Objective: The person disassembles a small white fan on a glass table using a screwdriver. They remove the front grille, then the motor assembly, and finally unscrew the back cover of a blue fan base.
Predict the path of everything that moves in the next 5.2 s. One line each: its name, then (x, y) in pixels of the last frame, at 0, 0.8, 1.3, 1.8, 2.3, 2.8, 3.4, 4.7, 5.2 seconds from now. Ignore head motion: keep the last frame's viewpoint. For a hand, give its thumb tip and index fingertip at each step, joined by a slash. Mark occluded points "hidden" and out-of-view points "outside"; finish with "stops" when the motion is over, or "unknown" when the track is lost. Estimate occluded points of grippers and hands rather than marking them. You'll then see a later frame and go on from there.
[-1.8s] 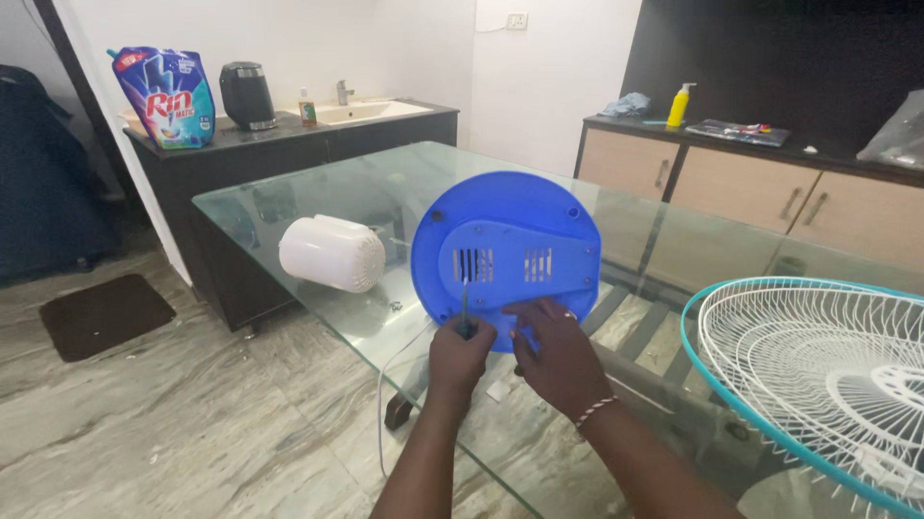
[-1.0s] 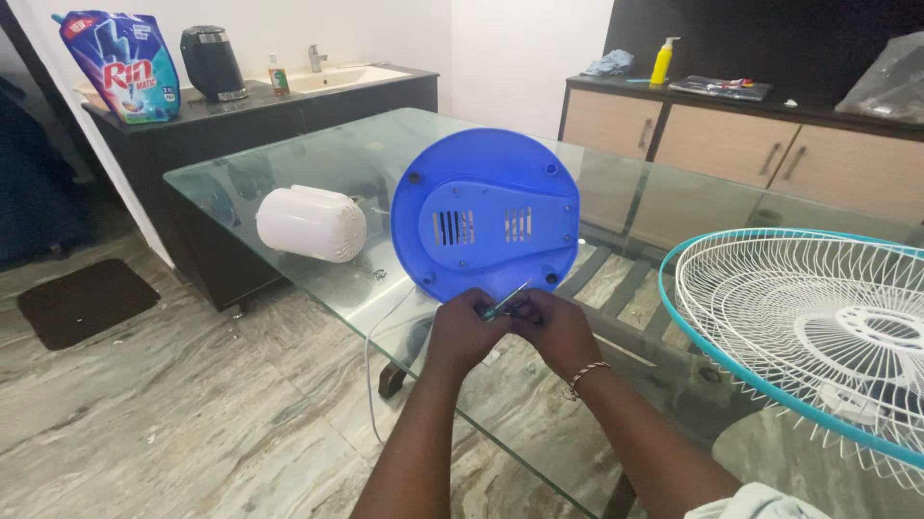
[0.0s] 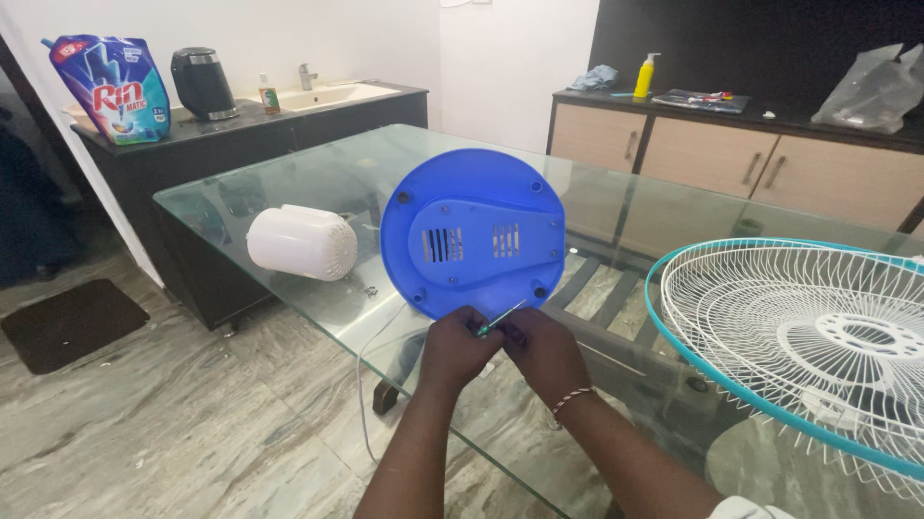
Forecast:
left hand: (498, 335)/(482, 331) (494, 332)/(482, 329) (494, 329)/(489, 325) (495, 328)/(497, 322) (497, 331)/(500, 323) (497, 331)/(499, 329) stops
right hand: (505, 338)/(507, 327) (500, 337)/(500, 320) (500, 332)/(501, 321) (511, 329)/(510, 319) (514, 329)/(510, 324) (511, 329)/(506, 325) (508, 342)/(505, 328) (507, 343)/(516, 340) (560, 320)/(576, 314)

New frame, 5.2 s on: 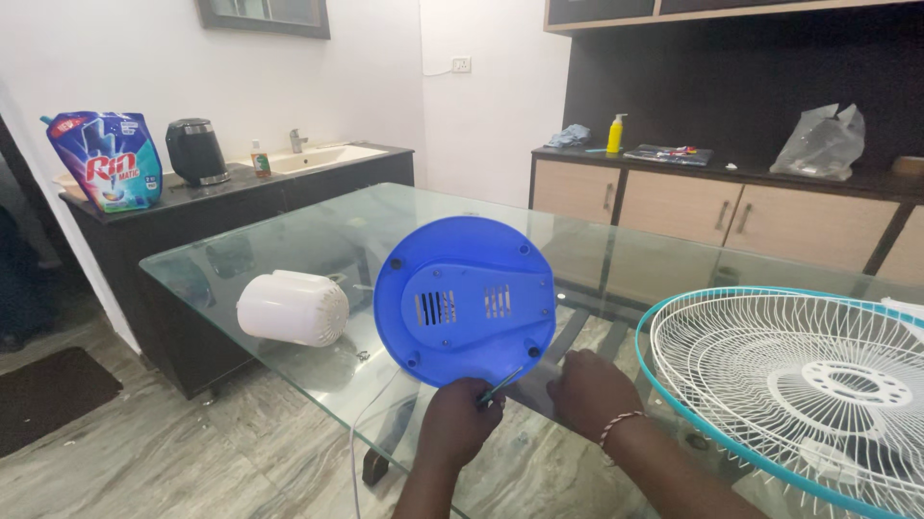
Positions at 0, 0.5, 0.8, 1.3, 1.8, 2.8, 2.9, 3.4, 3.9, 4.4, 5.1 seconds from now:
green-handled screwdriver: (497, 388) (496, 387) (498, 385) (470, 372) (468, 375) (457, 372) (459, 371) (455, 361) (463, 353) (478, 350) (573, 329)
blue fan base: (465, 303) (465, 303) (465, 303) (465, 303) (465, 303) (467, 305) (467, 304) (469, 300) (471, 298) (486, 291) (489, 293)
left hand: (501, 403)/(493, 398) (501, 395)/(495, 392) (501, 396)/(495, 393) (473, 377)/(474, 366) (462, 370)/(462, 372) (450, 375)/(439, 354) (448, 375)/(435, 351) (454, 383)/(453, 352) (506, 395)/(497, 379) (512, 405)/(505, 375) (515, 363)/(502, 322)
right hand: (555, 381)/(569, 373) (584, 377)/(597, 379) (585, 380)/(602, 369) (473, 405)/(487, 386) (476, 396)/(479, 370) (466, 384)/(453, 378) (467, 376)/(458, 380) (454, 352)/(457, 353) (465, 352)/(456, 367) (480, 349)/(467, 358) (570, 331)/(559, 342)

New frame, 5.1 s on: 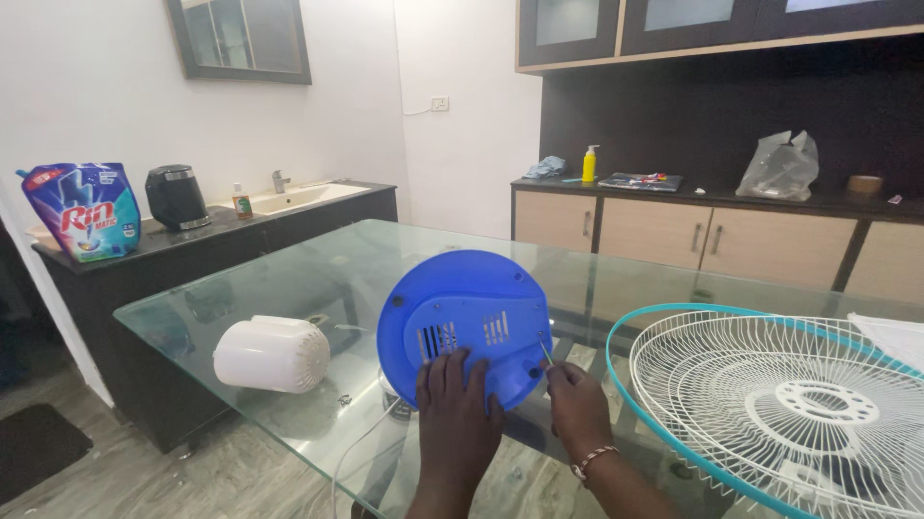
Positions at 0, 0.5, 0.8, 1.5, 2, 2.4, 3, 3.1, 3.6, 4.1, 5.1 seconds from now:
left hand: (494, 400)/(479, 359) (517, 362)/(526, 287) (516, 337)/(526, 293) (517, 339)/(530, 297) (522, 343)/(533, 299) (527, 348)/(537, 301) (531, 350)/(536, 304) (531, 349)/(536, 304) (535, 354)/(535, 305) (532, 364)/(534, 307) (525, 345)/(533, 303)

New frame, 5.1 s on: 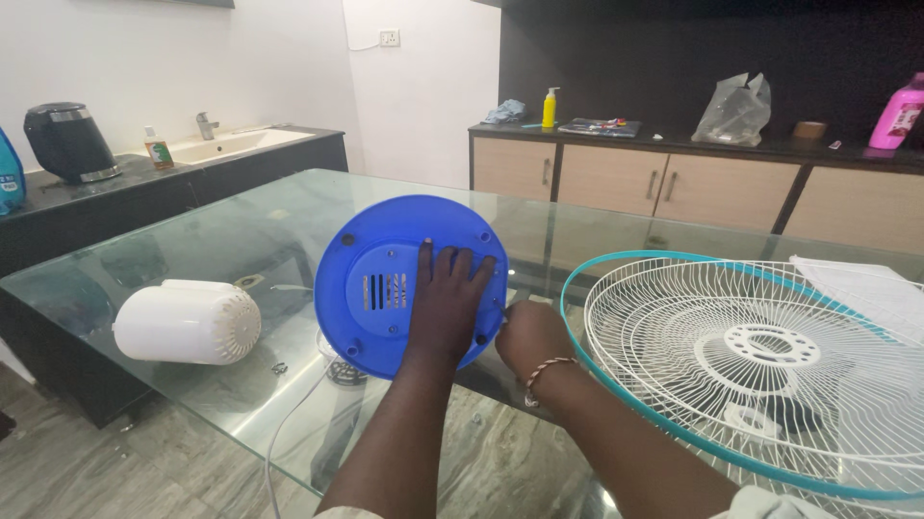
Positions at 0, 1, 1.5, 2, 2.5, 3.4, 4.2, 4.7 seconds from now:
green-handled screwdriver: (505, 317) (498, 314) (497, 317) (496, 320) (498, 313) hidden (495, 349) (505, 342)
left hand: (481, 299)/(489, 254) (487, 314)/(492, 259) (483, 292)/(494, 257) (489, 315)/(495, 259) (492, 312)/(498, 260) (486, 300)/(501, 270) (490, 319)/(492, 261) (483, 322)/(495, 260)
right hand: (504, 324)/(508, 327) (497, 310)/(496, 307) (497, 309)/(495, 312) (492, 308)/(488, 305) (498, 308)/(496, 304) (490, 329)/(497, 316) (490, 332)/(481, 325) (503, 328)/(510, 346)

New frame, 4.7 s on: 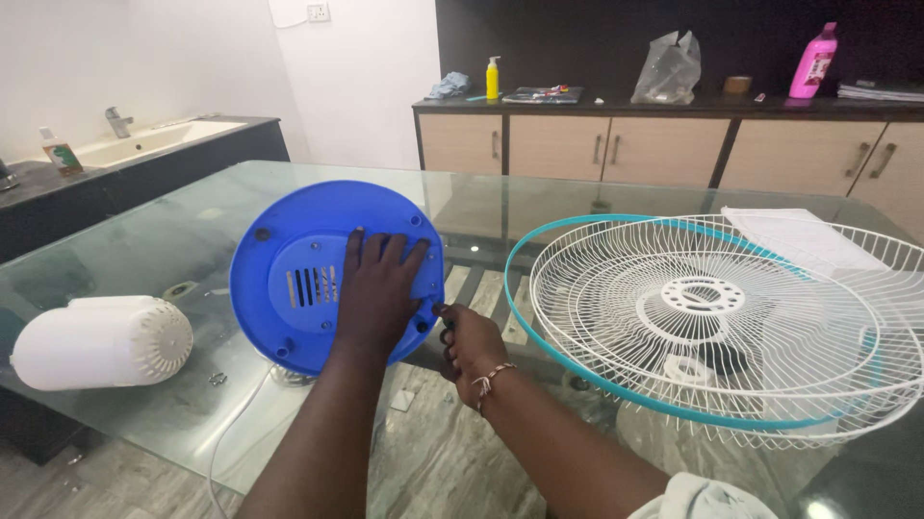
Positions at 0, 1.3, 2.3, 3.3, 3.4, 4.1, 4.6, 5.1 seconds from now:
green-handled screwdriver: (445, 323) (445, 309) (437, 297) (435, 310) (438, 304) (435, 312) (436, 310) (439, 321)
right hand: (441, 309)/(449, 326) (447, 306)/(435, 302) (443, 324)/(440, 296) (439, 307)/(425, 313) stops

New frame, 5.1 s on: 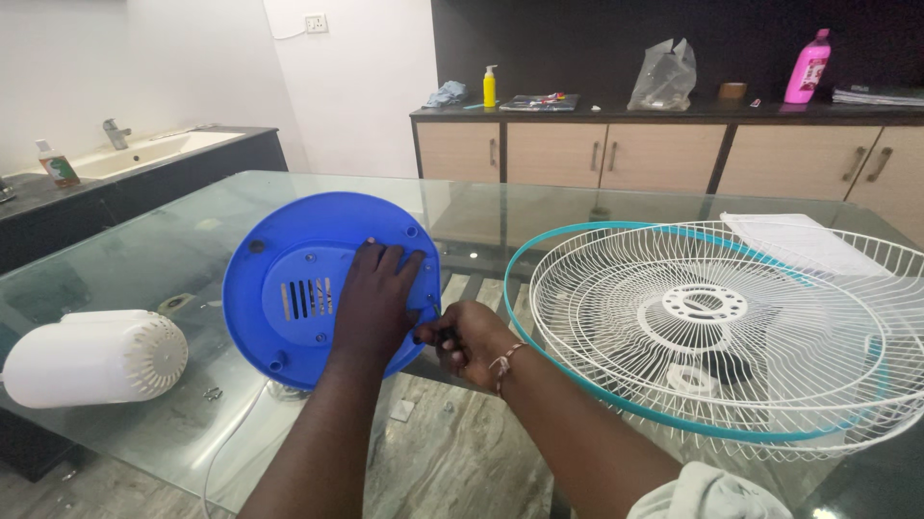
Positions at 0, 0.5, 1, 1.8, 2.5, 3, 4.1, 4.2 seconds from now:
right hand: (438, 322)/(424, 329) (447, 314)/(441, 313) (434, 329)/(424, 328) (438, 330)/(430, 317) (440, 321)/(432, 319) (438, 317)/(426, 330) (444, 322)/(450, 318) (446, 320)/(452, 320)

